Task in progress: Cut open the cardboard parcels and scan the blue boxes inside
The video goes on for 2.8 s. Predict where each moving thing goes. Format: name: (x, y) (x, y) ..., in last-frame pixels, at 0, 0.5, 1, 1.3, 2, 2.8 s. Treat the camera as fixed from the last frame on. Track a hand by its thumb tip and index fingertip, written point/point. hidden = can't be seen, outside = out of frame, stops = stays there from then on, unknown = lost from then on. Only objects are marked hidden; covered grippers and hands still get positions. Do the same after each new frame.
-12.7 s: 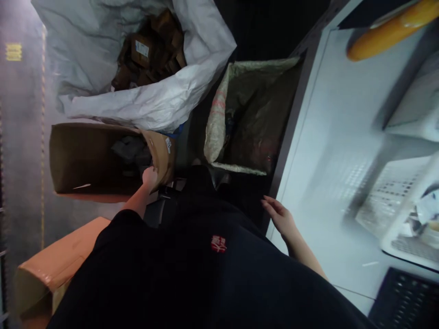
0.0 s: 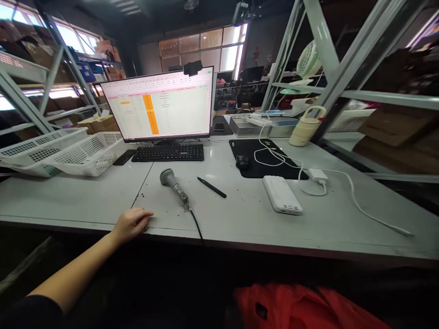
small cardboard parcel with white label: hidden (261, 268) (106, 195) (112, 194) (113, 197) (106, 200)
grey handheld barcode scanner: (174, 186) (174, 186) (174, 186) (173, 181) (149, 180) (185, 194)
left hand: (147, 214)/(152, 215) (134, 213)/(142, 211) (74, 188)/(89, 184) (81, 190)/(89, 187) (84, 195)/(88, 187) (83, 206)/(75, 192)

